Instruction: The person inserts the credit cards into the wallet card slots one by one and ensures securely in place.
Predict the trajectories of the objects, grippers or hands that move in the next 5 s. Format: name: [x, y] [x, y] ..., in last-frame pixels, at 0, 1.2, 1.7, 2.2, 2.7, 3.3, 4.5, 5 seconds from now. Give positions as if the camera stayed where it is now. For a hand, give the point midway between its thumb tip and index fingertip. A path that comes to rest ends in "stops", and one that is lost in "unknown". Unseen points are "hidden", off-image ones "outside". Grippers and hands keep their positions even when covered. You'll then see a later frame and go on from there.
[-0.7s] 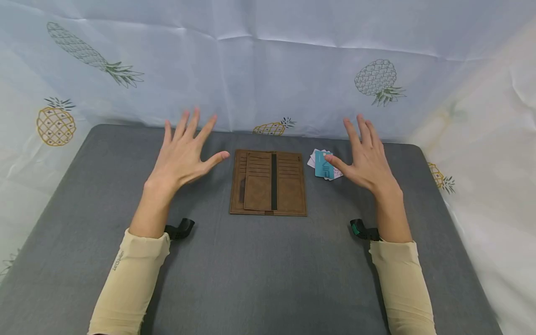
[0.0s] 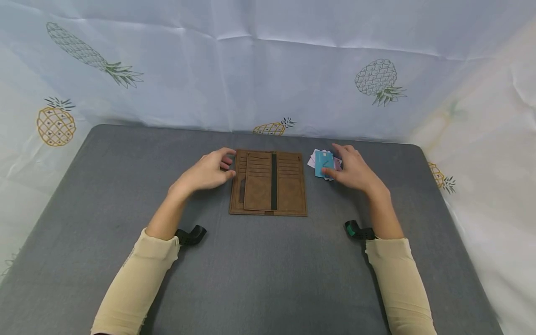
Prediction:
blue credit card: [324, 165] [325, 161] [306, 158] [299, 160] [295, 161] [292, 163] [289, 174] [289, 177]
right hand: [329, 157] [334, 151] [317, 148] [307, 151] [305, 152] [301, 153] [297, 175] [299, 179]

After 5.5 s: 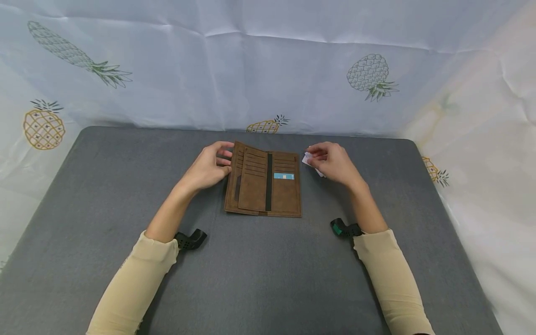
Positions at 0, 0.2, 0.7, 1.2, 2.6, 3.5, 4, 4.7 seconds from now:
pink floral card: hidden hidden hidden hidden [325, 152] [326, 153] [310, 153] [267, 155]
right hand: [309, 157] [322, 153] [321, 156] [323, 158] [326, 152] [331, 150] [313, 141] [273, 146]

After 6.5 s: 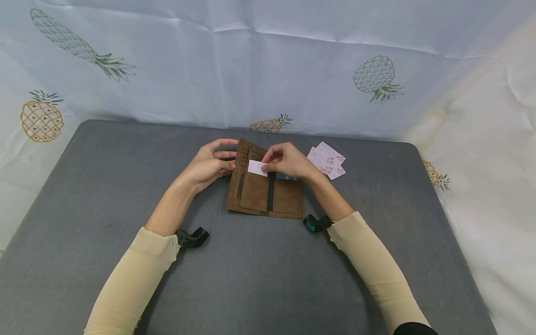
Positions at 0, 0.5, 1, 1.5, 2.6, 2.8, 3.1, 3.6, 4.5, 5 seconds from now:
pink floral card: [331, 154] [331, 154] [330, 155] [329, 155] [315, 148] [305, 150] [294, 154] [289, 157] [287, 166] [286, 169]
right hand: [261, 168] [261, 171] [292, 150] [324, 146] [320, 133] [310, 135] [299, 140] [294, 145] [291, 164] [292, 169]

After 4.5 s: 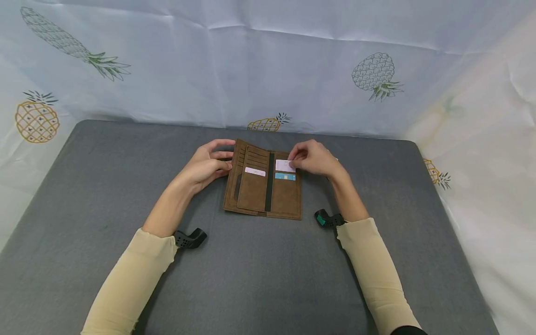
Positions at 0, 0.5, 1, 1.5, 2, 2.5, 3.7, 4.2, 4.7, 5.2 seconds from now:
pink floral card: [331, 169] [331, 169] [331, 169] [331, 169] [330, 165] [326, 160] [265, 152] [262, 152] [260, 153] [259, 157]
right hand: [290, 163] [290, 169] [308, 148] [326, 150] [328, 156] [329, 147] [276, 144] [272, 144] [270, 149] [267, 155]

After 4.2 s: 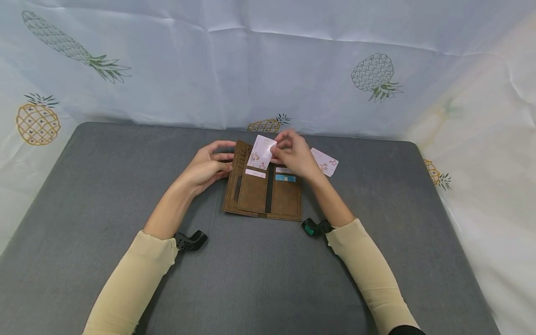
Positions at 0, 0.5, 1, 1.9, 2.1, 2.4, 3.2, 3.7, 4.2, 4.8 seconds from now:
pink floral card: [262, 153] [261, 154] [259, 158] [257, 165] stops
pink floral card: [325, 162] [325, 162] [325, 162] [325, 162] [325, 162] [325, 162] [325, 162] [325, 162] [315, 164] [315, 158]
right hand: [272, 145] [270, 150] [268, 155] [265, 167] [264, 168] [264, 169] [296, 149] [314, 149] [313, 154] [318, 141]

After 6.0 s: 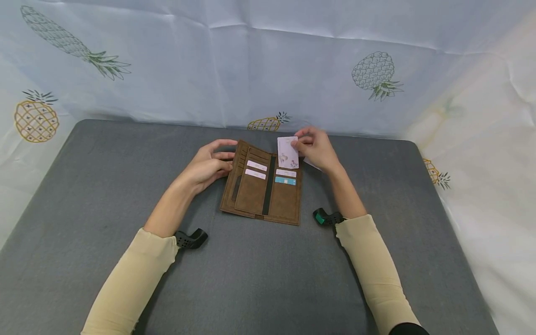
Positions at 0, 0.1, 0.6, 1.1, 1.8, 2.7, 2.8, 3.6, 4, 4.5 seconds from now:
pink floral card: [288, 153] [288, 153] [289, 155] [287, 160] [286, 165] stops
right hand: [294, 139] [295, 140] [295, 144] [294, 154] [293, 165] [290, 167] [290, 167] [311, 153] [316, 153] [312, 155]

